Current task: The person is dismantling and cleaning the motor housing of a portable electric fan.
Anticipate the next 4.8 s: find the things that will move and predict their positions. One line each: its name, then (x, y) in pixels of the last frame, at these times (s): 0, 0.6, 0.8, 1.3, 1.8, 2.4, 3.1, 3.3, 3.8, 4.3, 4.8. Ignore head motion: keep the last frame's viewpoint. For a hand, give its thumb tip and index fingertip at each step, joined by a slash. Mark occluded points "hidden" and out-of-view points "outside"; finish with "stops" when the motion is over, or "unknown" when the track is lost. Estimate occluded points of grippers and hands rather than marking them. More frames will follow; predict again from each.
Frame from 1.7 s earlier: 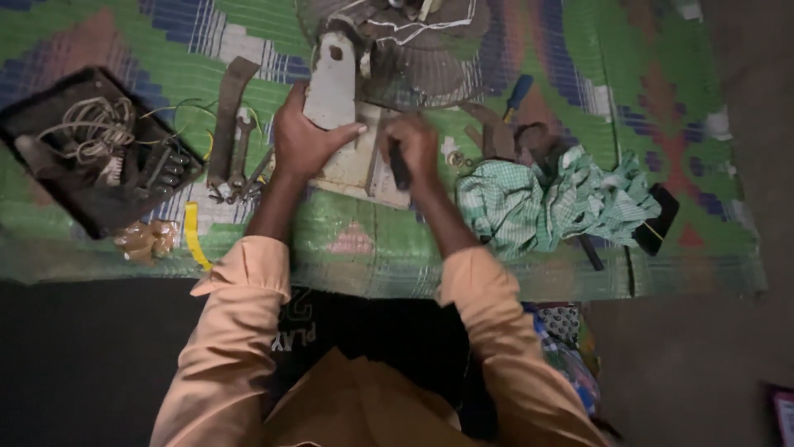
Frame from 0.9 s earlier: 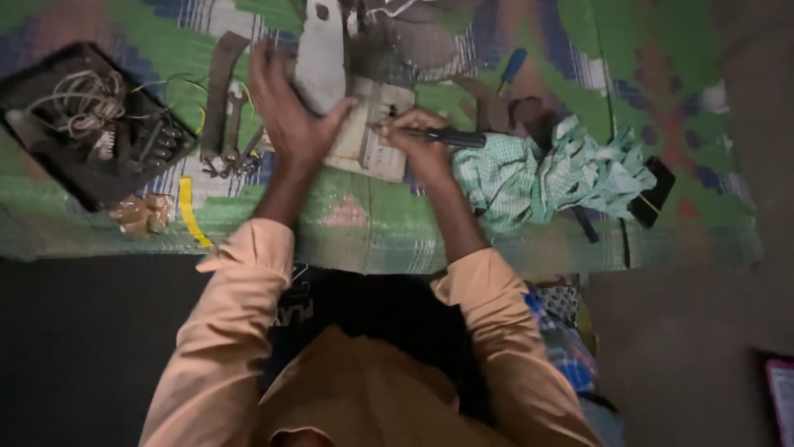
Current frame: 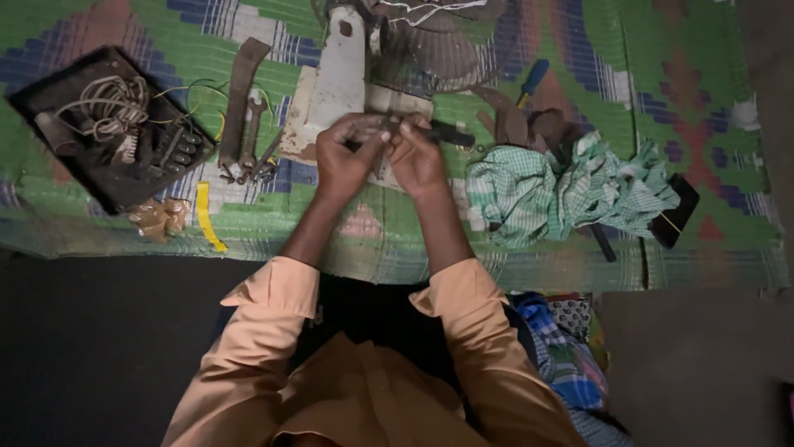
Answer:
black-handled scraping tool: (432, 132) (435, 138) (434, 132) (435, 137) (435, 142) (434, 146) (435, 146) (437, 145) (434, 111) (410, 121) (403, 152)
left hand: (386, 134)/(383, 120) (359, 120)/(362, 120) (354, 120)/(364, 128) (373, 131)/(373, 123) (371, 132)/(368, 124) (372, 132)/(369, 124) (368, 133)/(368, 126) (362, 130)/(362, 127) (358, 128)/(358, 127) (374, 110)/(318, 61) (371, 105)/(320, 57)
right hand: (407, 126)/(412, 122) (404, 129)/(408, 126) (413, 125)/(416, 123) (405, 128)/(411, 125) (398, 133)/(402, 128) (394, 138)/(403, 131) (395, 139)/(402, 129) (396, 139)/(403, 126) (405, 101)/(412, 102) (397, 104)/(404, 107) (392, 127)/(399, 129)

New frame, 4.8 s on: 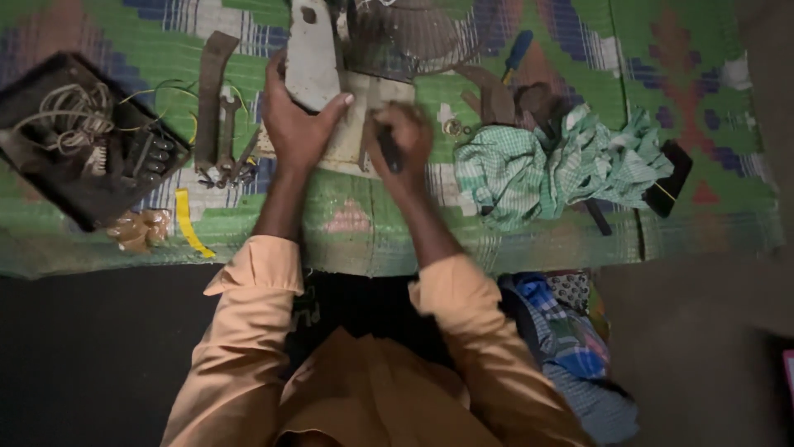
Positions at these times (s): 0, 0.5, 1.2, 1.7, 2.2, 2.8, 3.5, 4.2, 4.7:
black-handled scraping tool: (386, 142) (390, 112) (402, 106) (406, 102) (400, 130) (451, 131) (426, 124) stops
left hand: (349, 96)/(291, 50) (352, 98)/(292, 54) (349, 99)/(295, 54) (351, 99)/(293, 54) (349, 100)/(295, 55) (350, 104)/(293, 55) (368, 117)/(293, 48) (353, 103)/(295, 48) (360, 111)/(294, 48)
right hand: (372, 117)/(379, 119) (374, 100)/(382, 99) (380, 87)/(389, 91) (383, 94)/(391, 102) (380, 106)/(388, 113) (423, 128)/(419, 118) (394, 124)/(391, 114) (402, 122)/(400, 114) (401, 123)/(399, 115)

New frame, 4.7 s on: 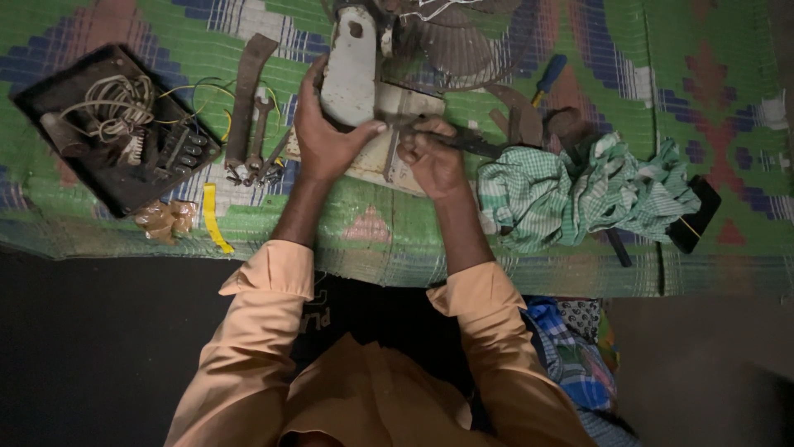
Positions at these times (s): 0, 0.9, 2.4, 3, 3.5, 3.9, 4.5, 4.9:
black-handled scraping tool: (452, 140) (471, 141) (415, 176) (415, 195) (432, 182) (417, 193) (430, 163) (422, 198)
left hand: (384, 123)/(324, 57) (373, 114)/(324, 59) (365, 108)/(322, 62) stops
right hand: (423, 137)/(421, 129) (427, 119)/(428, 120) (401, 162)/(399, 161) (402, 182)/(396, 178) (403, 168)/(403, 167) (400, 174)/(394, 171) (404, 152)/(403, 149) (398, 177)/(397, 176)

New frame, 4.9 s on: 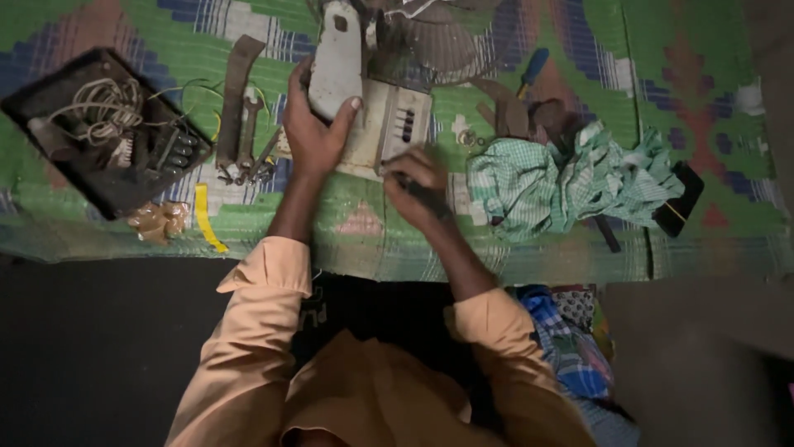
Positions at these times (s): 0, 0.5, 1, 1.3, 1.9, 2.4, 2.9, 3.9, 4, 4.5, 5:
black-handled scraping tool: (416, 190) (413, 192) (422, 185) (413, 201) (411, 211) (410, 219) (410, 223) (409, 225) (411, 218) (425, 221) (413, 215)
right hand: (391, 169)/(389, 169) (393, 173)/(390, 170) (392, 169)/(392, 164) (392, 181)/(390, 179) (388, 182)/(387, 177) (389, 184)/(388, 180) (386, 190)/(389, 182) (386, 189)/(389, 186) (385, 189)/(388, 183) (392, 189)/(395, 181) (389, 188)/(388, 184)

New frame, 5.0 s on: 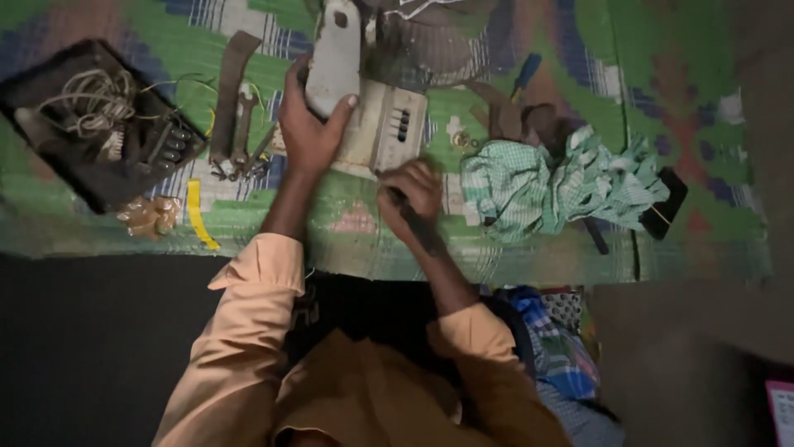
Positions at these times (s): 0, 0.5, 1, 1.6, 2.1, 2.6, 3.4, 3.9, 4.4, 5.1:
black-handled scraping tool: (409, 212) (421, 198) (412, 186) (412, 218) (412, 120) (432, 102) (470, 108) (437, 99) (436, 94) (439, 100)
right hand: (387, 184)/(385, 181) (388, 182)/(389, 182) (390, 167)/(392, 161) (383, 184)/(388, 182) (398, 97)/(402, 93) (402, 76)/(409, 73) (424, 90)/(430, 81) (404, 85)/(413, 85) (408, 83)/(405, 81) (406, 88)/(408, 89)

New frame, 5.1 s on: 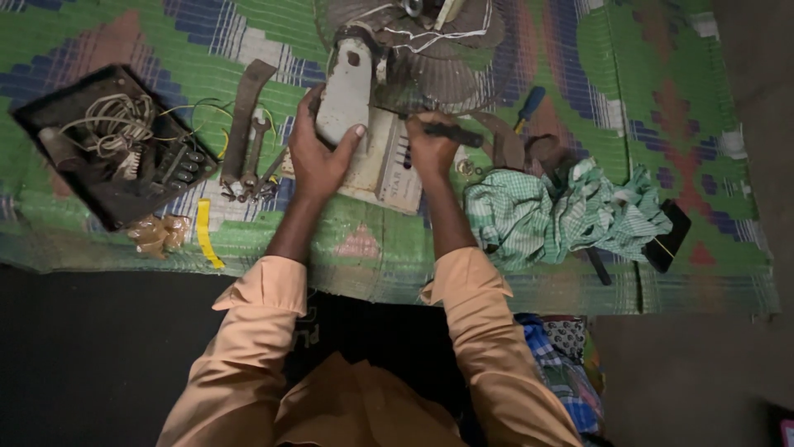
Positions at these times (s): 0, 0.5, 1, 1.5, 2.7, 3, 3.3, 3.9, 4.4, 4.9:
black-handled scraping tool: (444, 130) (440, 137) (442, 139) (438, 136) (442, 146) (443, 145) (442, 140) (443, 143) (439, 143) (431, 146)

